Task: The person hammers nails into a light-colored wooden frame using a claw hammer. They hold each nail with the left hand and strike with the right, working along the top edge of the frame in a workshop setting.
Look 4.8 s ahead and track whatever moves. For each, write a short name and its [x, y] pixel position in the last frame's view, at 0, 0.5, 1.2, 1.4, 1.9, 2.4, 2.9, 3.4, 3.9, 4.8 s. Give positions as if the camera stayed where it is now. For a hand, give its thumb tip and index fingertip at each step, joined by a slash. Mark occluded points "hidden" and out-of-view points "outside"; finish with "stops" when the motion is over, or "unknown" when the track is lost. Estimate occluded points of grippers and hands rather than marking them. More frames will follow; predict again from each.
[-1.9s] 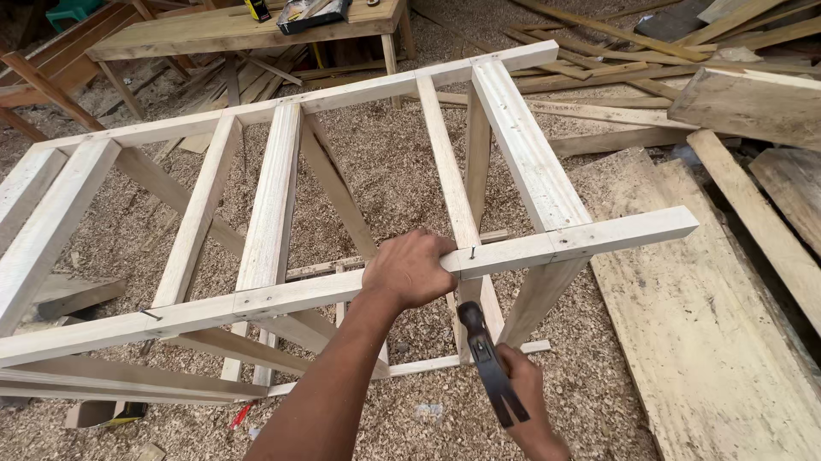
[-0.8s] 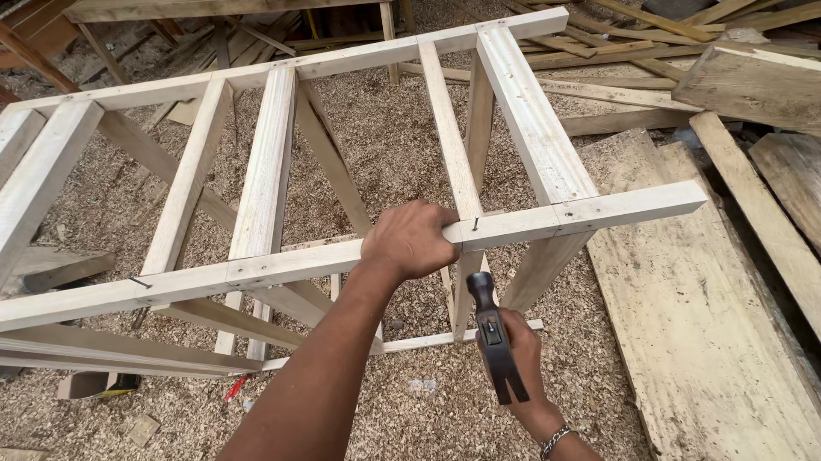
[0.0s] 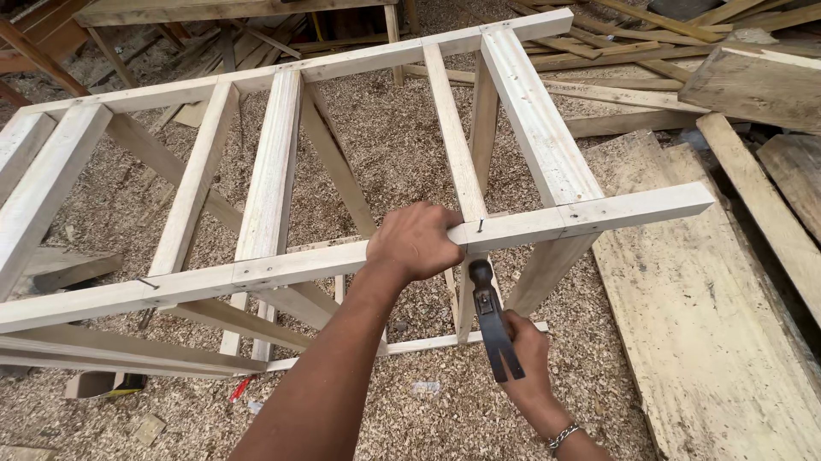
claw hammer with wooden handle: [494, 323] [494, 331] [498, 319] [509, 324] [515, 330] [528, 336] [535, 339] [527, 340] stops
right hand: [494, 329]/[491, 329] [489, 332]/[488, 335] [482, 333]/[486, 322] [482, 330]/[489, 327] [496, 335]/[500, 324] [514, 299]/[521, 317] [519, 290]/[523, 306] [525, 287]/[513, 313] [527, 290]/[514, 312] [524, 295]/[513, 321]

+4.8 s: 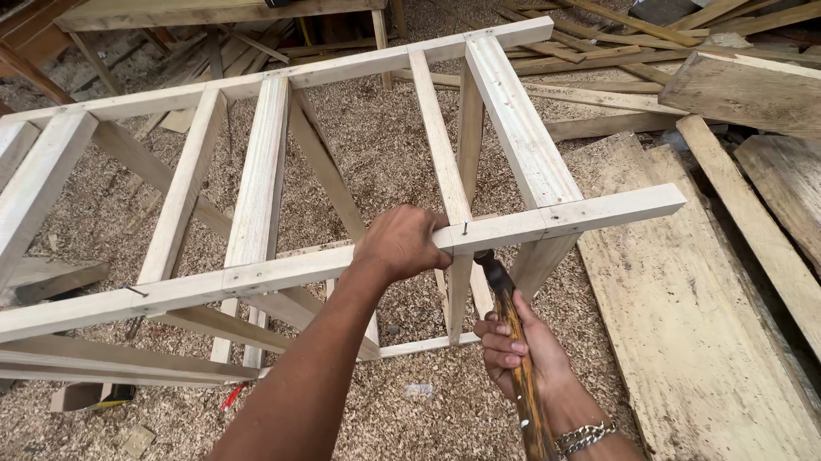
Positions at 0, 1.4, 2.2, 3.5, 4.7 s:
claw hammer with wooden handle: [516, 339] [516, 347] [510, 346] [560, 342] [520, 263]
left hand: [445, 265]/[455, 241] [460, 266]/[438, 253] [452, 270]/[447, 248] [466, 269]/[440, 241] [466, 278]/[436, 252]
right hand: [515, 295]/[504, 321] [510, 301]/[509, 331] [503, 300]/[507, 331] [539, 376]/[554, 352] [510, 287]/[524, 270]

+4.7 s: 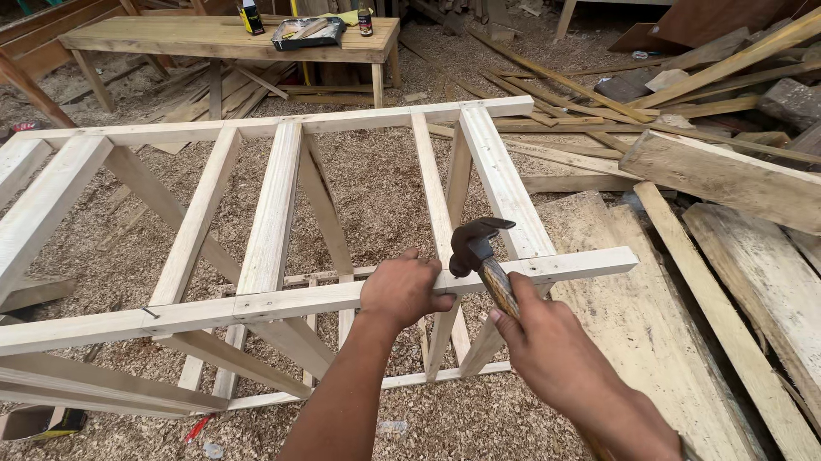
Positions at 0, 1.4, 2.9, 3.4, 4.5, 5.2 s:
claw hammer with wooden handle: [503, 292] [592, 189] [536, 246] [537, 245] [569, 210] [508, 285]
left hand: [453, 306]/[426, 282] [453, 308]/[432, 286] [456, 308]/[433, 287] [450, 312]/[431, 290] [427, 297]/[425, 289] [434, 297]/[429, 289]
right hand: [494, 312]/[506, 298] [550, 203]/[566, 197] [523, 270]/[541, 252] [525, 278]/[552, 268] [543, 253]/[573, 246] [508, 304]/[527, 296]

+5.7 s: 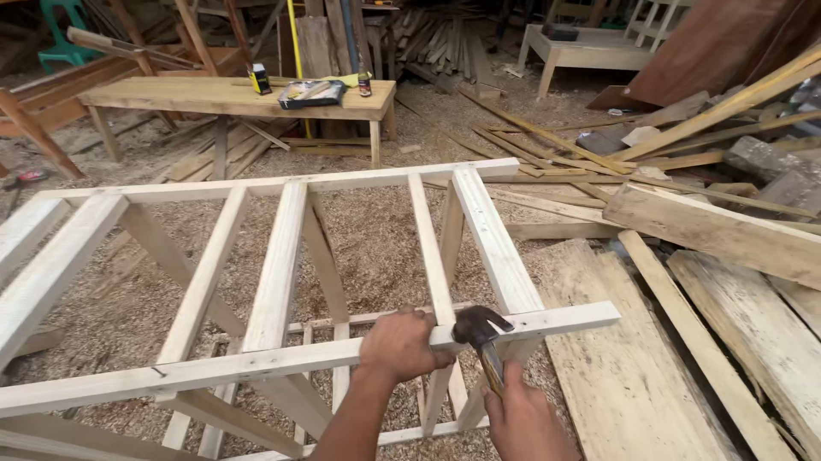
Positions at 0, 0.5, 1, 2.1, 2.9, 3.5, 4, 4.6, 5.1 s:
claw hammer with wooden handle: [493, 366] [589, 295] [544, 324] [384, 345] [345, 348] [356, 364] [342, 351] [340, 348] [364, 342]
left hand: [448, 360]/[426, 336] [450, 358]/[427, 336] [463, 342]/[439, 304] [244, 384]/[239, 357] [250, 381]/[238, 350] [255, 389]/[252, 362] [249, 385]/[244, 354] [251, 380]/[242, 351] [255, 383]/[246, 360]
right hand: [489, 395]/[503, 374] [563, 307]/[582, 308] [538, 344]/[558, 339] [366, 361]/[382, 360] [338, 377]/[356, 369] [353, 389]/[366, 366] [336, 380]/[355, 363] [333, 377]/[355, 354] [362, 371]/[376, 332]

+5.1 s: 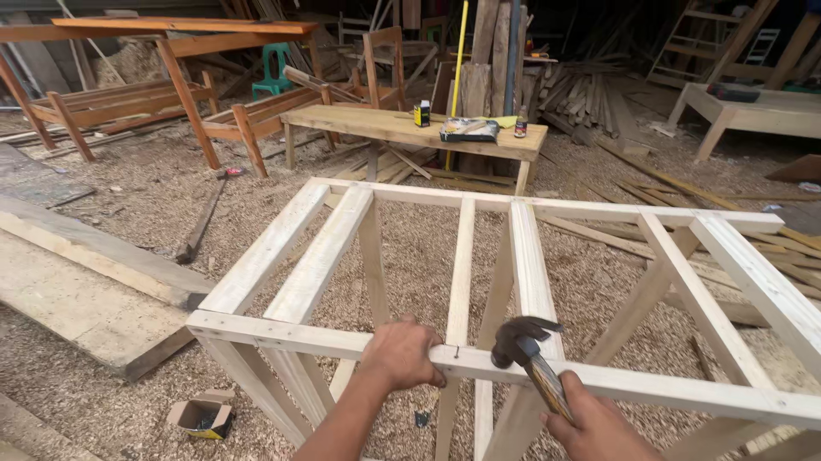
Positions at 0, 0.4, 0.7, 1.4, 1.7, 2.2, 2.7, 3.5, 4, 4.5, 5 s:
claw hammer with wooden handle: [545, 382] [556, 389] [559, 390] [565, 394] [570, 396] [516, 367] [518, 352] [546, 314] [576, 293] [529, 346] [567, 334]
right hand: [544, 412]/[558, 374] [549, 422]/[562, 387] [551, 421]/[563, 371] [558, 434]/[569, 386] [569, 427]/[583, 382] [524, 409]/[527, 347] [517, 388]/[521, 330] [540, 352]/[557, 269] [561, 358]/[582, 281] [533, 387]/[533, 318] [555, 352]/[564, 283]

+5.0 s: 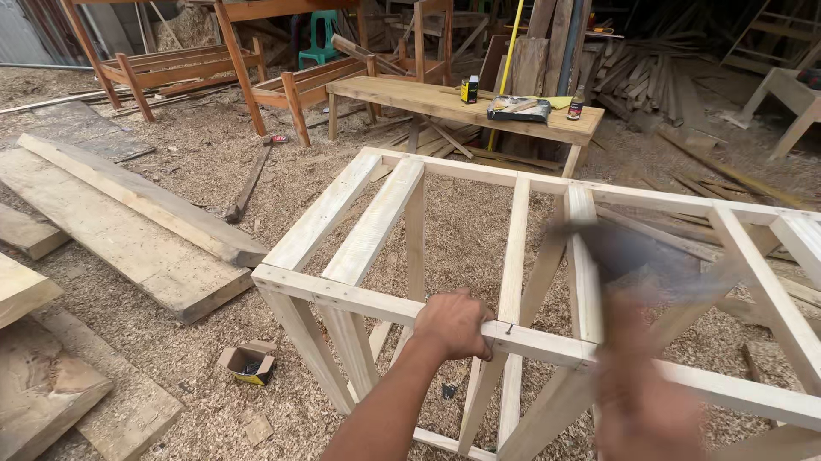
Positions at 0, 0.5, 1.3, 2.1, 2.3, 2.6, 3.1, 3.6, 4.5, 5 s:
claw hammer with wooden handle: [622, 327] [610, 285] [571, 310] [537, 364] [579, 318] [545, 350] [560, 324] [550, 304] [503, 297] [489, 273]
left hand: [492, 363]/[487, 336] [487, 365]/[481, 338] [482, 364]/[464, 329] [476, 360]/[462, 319] [479, 358]/[461, 319] [478, 360]/[459, 325] [475, 360]/[454, 332] [469, 356]/[455, 323] [450, 358]/[444, 292] [443, 357]/[437, 292]
right hand: [607, 341]/[625, 280] [595, 338]/[625, 271] [578, 357]/[583, 304] [547, 369]/[562, 309] [572, 355]/[598, 309] [532, 346]/[523, 300] [536, 340]/[539, 277] [531, 321]/[544, 257] [480, 305]/[480, 249] [477, 299]/[487, 251]

